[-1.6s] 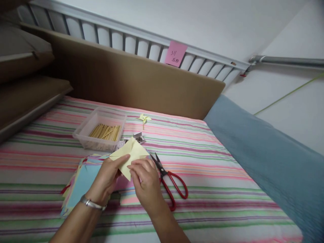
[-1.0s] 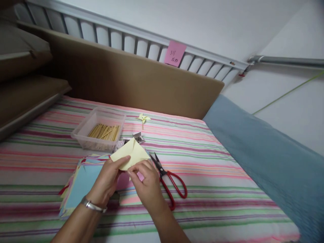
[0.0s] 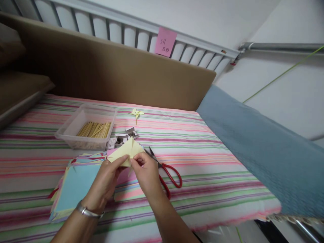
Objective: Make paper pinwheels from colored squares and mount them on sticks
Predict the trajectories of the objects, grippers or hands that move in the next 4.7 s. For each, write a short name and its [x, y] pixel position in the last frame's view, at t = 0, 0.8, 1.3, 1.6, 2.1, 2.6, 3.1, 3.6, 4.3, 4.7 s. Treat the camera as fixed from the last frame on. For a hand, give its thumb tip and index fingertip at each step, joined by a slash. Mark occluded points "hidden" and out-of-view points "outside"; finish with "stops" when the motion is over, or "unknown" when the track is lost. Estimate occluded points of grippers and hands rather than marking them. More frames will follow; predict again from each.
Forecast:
yellow paper square folded into a pinwheel: [129, 154] [134, 165] [132, 161] [118, 155] [115, 155] [115, 155] [125, 159] [127, 160] [132, 168] [134, 174]
left hand: [129, 155]/[131, 150] [136, 164]/[136, 158] [134, 160]/[135, 156] [120, 155]/[121, 154] [116, 156]/[117, 155] [117, 155]/[117, 156] [128, 160]/[129, 158] [131, 162]/[133, 158] [133, 170]/[134, 169] [137, 176]/[138, 178]
right hand: [132, 159]/[132, 162] [136, 166]/[137, 145] [135, 158]/[139, 143] [138, 162]/[131, 149] [131, 165]/[125, 165] [130, 166]/[124, 168] [129, 164]/[128, 166] [131, 162]/[131, 165] [142, 163]/[142, 146] [141, 175]/[132, 153]

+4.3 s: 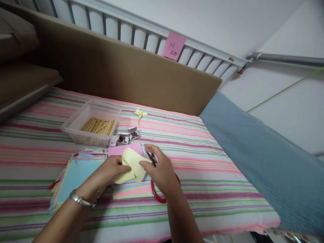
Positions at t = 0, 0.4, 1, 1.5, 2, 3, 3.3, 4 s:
yellow paper square folded into a pinwheel: [133, 167] [134, 172] [139, 156] [132, 156] [121, 152] [130, 158] [130, 158] [133, 170]
left hand: [134, 169]/[135, 168] [138, 175]/[138, 177] [140, 159]/[142, 155] [132, 156]/[130, 158] [122, 151]/[121, 151] [132, 157]/[133, 156] [132, 159]/[133, 157] [135, 171]/[135, 173]
right hand: [143, 162]/[144, 145] [141, 174]/[134, 152] [142, 155]/[147, 142] [136, 157]/[142, 144] [133, 162]/[134, 145] [132, 161]/[133, 162] [133, 161]/[134, 163] [139, 171]/[135, 147]

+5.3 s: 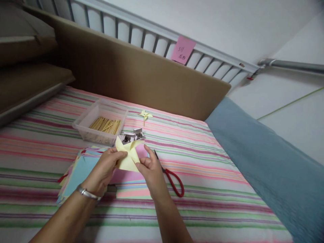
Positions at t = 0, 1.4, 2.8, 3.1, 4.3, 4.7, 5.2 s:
yellow paper square folded into a pinwheel: [129, 153] [134, 159] [135, 161] [111, 142] [82, 136] stops
left hand: [130, 154]/[125, 157] [137, 159]/[138, 157] [139, 159]/[137, 159] [114, 143]/[113, 143] [83, 135]/[84, 137] [85, 136]/[86, 137] [86, 137]/[86, 138]
right hand: [137, 162]/[144, 145] [138, 162]/[138, 164] [137, 162]/[136, 162] [140, 155]/[136, 153] unknown

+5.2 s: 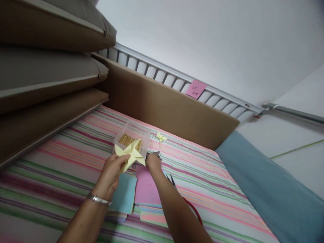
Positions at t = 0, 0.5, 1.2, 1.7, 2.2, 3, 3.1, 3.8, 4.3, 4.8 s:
yellow paper square folded into a pinwheel: [130, 155] [131, 155] [130, 154] [131, 154] [133, 155] hidden hidden [151, 168] [165, 181] [164, 182]
small metal pin: hidden hidden hidden hidden [162, 190] [159, 186] [159, 186] [165, 182] stops
right hand: [146, 159]/[148, 157] [145, 160]/[147, 159] [145, 161]/[147, 160] [147, 160]/[146, 160] [162, 190]/[160, 189] [162, 188]/[158, 183] [162, 187]/[158, 184] [167, 184]/[164, 184] [169, 185]/[167, 185] [168, 185]/[167, 185]

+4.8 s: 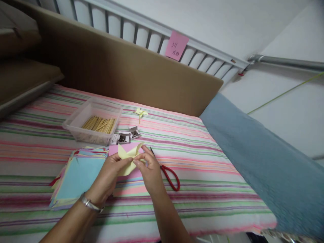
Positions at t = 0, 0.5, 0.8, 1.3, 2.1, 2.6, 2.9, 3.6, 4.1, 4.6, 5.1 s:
right hand: [136, 161]/[134, 160] [135, 161]/[134, 162] [135, 162]/[134, 161] [136, 161]/[136, 162] [136, 161]/[138, 162] [138, 161]/[140, 162] [138, 161]/[139, 162] [137, 161]/[139, 162] [137, 161]/[139, 163] [136, 160]/[138, 160] [137, 159]/[143, 147]

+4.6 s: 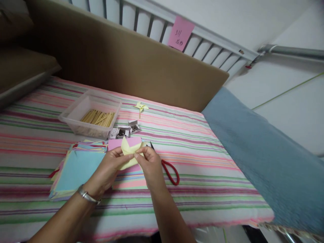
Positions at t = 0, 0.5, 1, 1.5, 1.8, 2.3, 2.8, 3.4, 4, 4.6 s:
yellow paper square folded into a pinwheel: [133, 153] [130, 152] [130, 156] [129, 155] [121, 158] [77, 164] [62, 164] [124, 163] [130, 161] [127, 162]
thin wooden stick: hidden hidden hidden hidden hidden hidden hidden [141, 151] [136, 152] [133, 154]
left hand: [137, 154]/[138, 148] [132, 152]/[134, 147] [138, 156]/[133, 156] [132, 153]/[128, 153] [121, 159]/[119, 156] [70, 172]/[84, 162] [55, 169]/[74, 162] [127, 162]/[128, 164] [129, 157]/[131, 158] [127, 157]/[129, 158]
right hand: [136, 154]/[137, 154] [136, 154]/[143, 141] [134, 156]/[137, 158] [140, 153]/[138, 154] [139, 140]/[139, 140] [89, 126]/[84, 125] [87, 116]/[88, 118] [138, 149]/[136, 148] [135, 153]/[135, 154] [132, 155]/[134, 156]

